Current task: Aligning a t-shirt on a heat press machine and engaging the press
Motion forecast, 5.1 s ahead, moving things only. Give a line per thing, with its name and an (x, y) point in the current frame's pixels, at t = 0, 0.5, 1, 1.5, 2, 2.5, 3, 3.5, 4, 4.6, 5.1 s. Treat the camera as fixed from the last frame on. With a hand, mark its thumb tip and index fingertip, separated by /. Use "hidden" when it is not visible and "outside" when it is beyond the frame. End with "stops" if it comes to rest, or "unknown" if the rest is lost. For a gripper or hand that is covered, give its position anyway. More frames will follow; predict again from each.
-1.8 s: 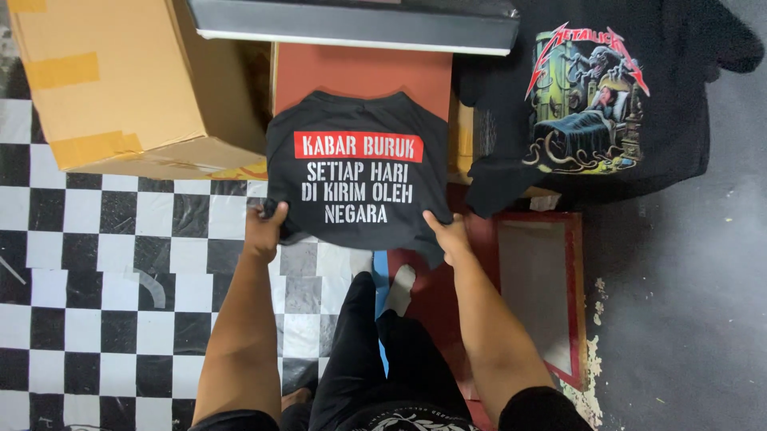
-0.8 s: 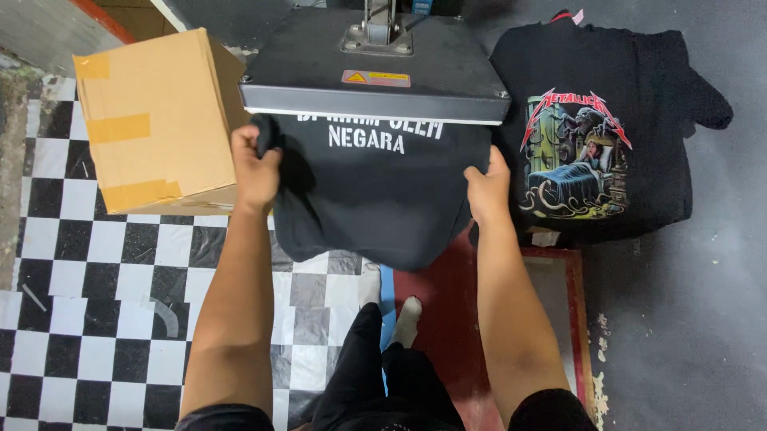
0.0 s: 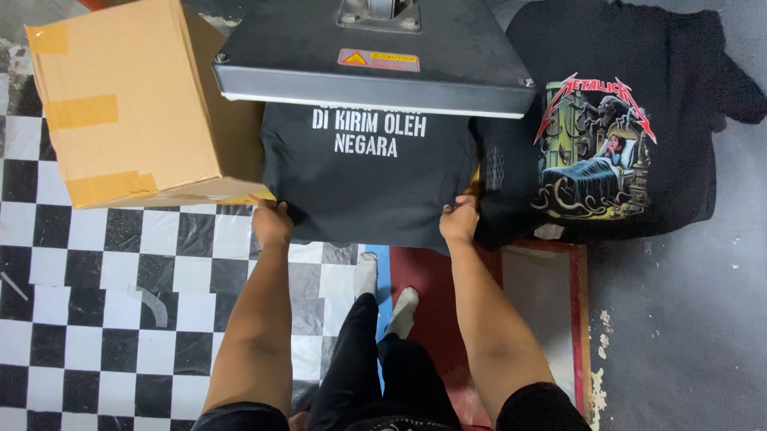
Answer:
black t-shirt with red and white slogan: (367, 162) (361, 153) (360, 152) (357, 148) (363, 155) (368, 166) (365, 141) (367, 144) (372, 156) stops
left hand: (283, 200)/(275, 205) (326, 226)/(311, 192) (312, 224)/(276, 207) (291, 240)/(267, 215) (308, 232)/(281, 208) (303, 214)/(275, 184) (303, 216)/(307, 180) (356, 242)/(345, 195) (378, 259)/(369, 212) (366, 98)/(356, 24) outside
right hand: (449, 205)/(458, 200) (391, 225)/(395, 194) (417, 232)/(435, 188) (440, 243)/(435, 193) (415, 244)/(451, 195) (428, 226)/(454, 193) (419, 222)/(418, 187) (407, 239)/(415, 197) (419, 253)/(426, 210) (418, 71)/(425, 5) outside

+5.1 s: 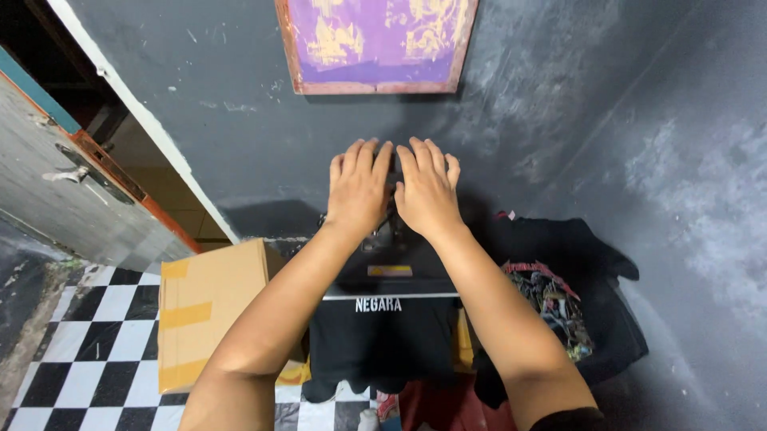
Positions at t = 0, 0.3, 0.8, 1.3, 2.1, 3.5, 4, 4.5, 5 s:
heat press upper platen with lever handle: (387, 261) (388, 255) (388, 253) (392, 270) (385, 289) stops
left hand: (387, 187)/(387, 145) (388, 169)/(388, 162) (388, 163)/(387, 160) (388, 202)/(392, 190) (369, 355)/(380, 328) (364, 348)/(369, 352) stops
right hand: (400, 184)/(400, 151) (407, 181)/(402, 162) (407, 181)/(402, 162) (407, 216)/(403, 192) (398, 355)/(389, 329) (388, 346)/(385, 353) stops

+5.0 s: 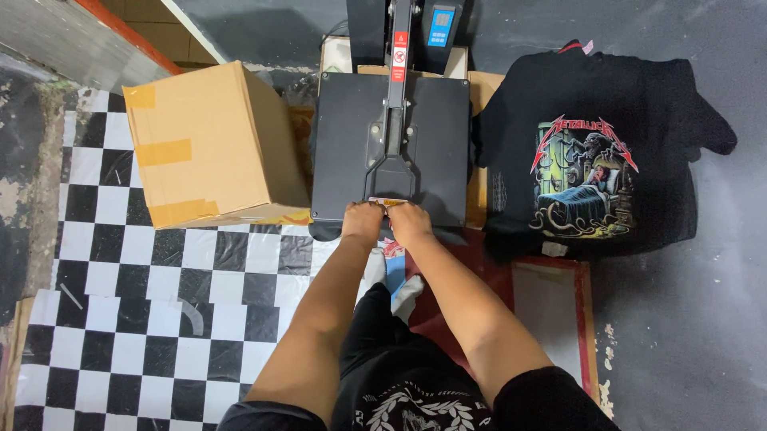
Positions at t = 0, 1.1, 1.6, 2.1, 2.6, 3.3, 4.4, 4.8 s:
black t-shirt with red and white slogan: (326, 230) (326, 230) (326, 230) (326, 230) (326, 230) (326, 230) (372, 184) (374, 187)
heat press upper platen with lever handle: (391, 150) (384, 152) (373, 177) (369, 149) (373, 146) (351, 113) stops
left hand: (369, 213)/(376, 219) (370, 223)/(369, 211) (368, 208)/(369, 176) (356, 11)/outside outside (322, 176)/(302, 139) (309, 230)/(294, 213) (307, 232)/(297, 222)
right hand: (397, 218)/(392, 221) (387, 224)/(385, 214) (390, 204)/(384, 179) (400, 7)/outside outside (421, 166)/(433, 130) (438, 239)/(449, 208) (445, 247)/(452, 219)

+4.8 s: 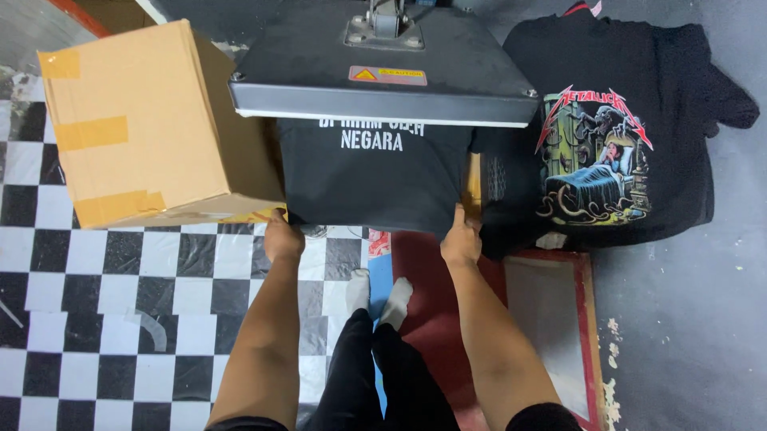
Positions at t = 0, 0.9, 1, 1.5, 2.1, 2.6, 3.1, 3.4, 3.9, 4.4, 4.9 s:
black t-shirt with red and white slogan: (374, 170) (368, 164) (368, 162) (366, 156) (365, 223) stops
heat press upper platen with lever handle: (386, 62) (386, 62) (386, 62) (386, 62) (386, 62) (386, 62) (386, 62) (370, 74) (367, 64) (373, 78) (371, 99)
left hand: (294, 225)/(282, 213) (331, 221)/(331, 196) (326, 219)/(332, 194) (326, 206)/(338, 178) (368, 199)/(359, 157) (371, 176)/(364, 145) (356, 1)/outside outside outside outside (355, 166)/(367, 126)
right hand: (452, 237)/(459, 206) (412, 216)/(404, 201) (411, 213)/(403, 199) (399, 211)/(389, 188) (397, 191)/(399, 160) (405, 172)/(402, 139) (406, 11)/outside outside outside outside (391, 176)/(381, 127)

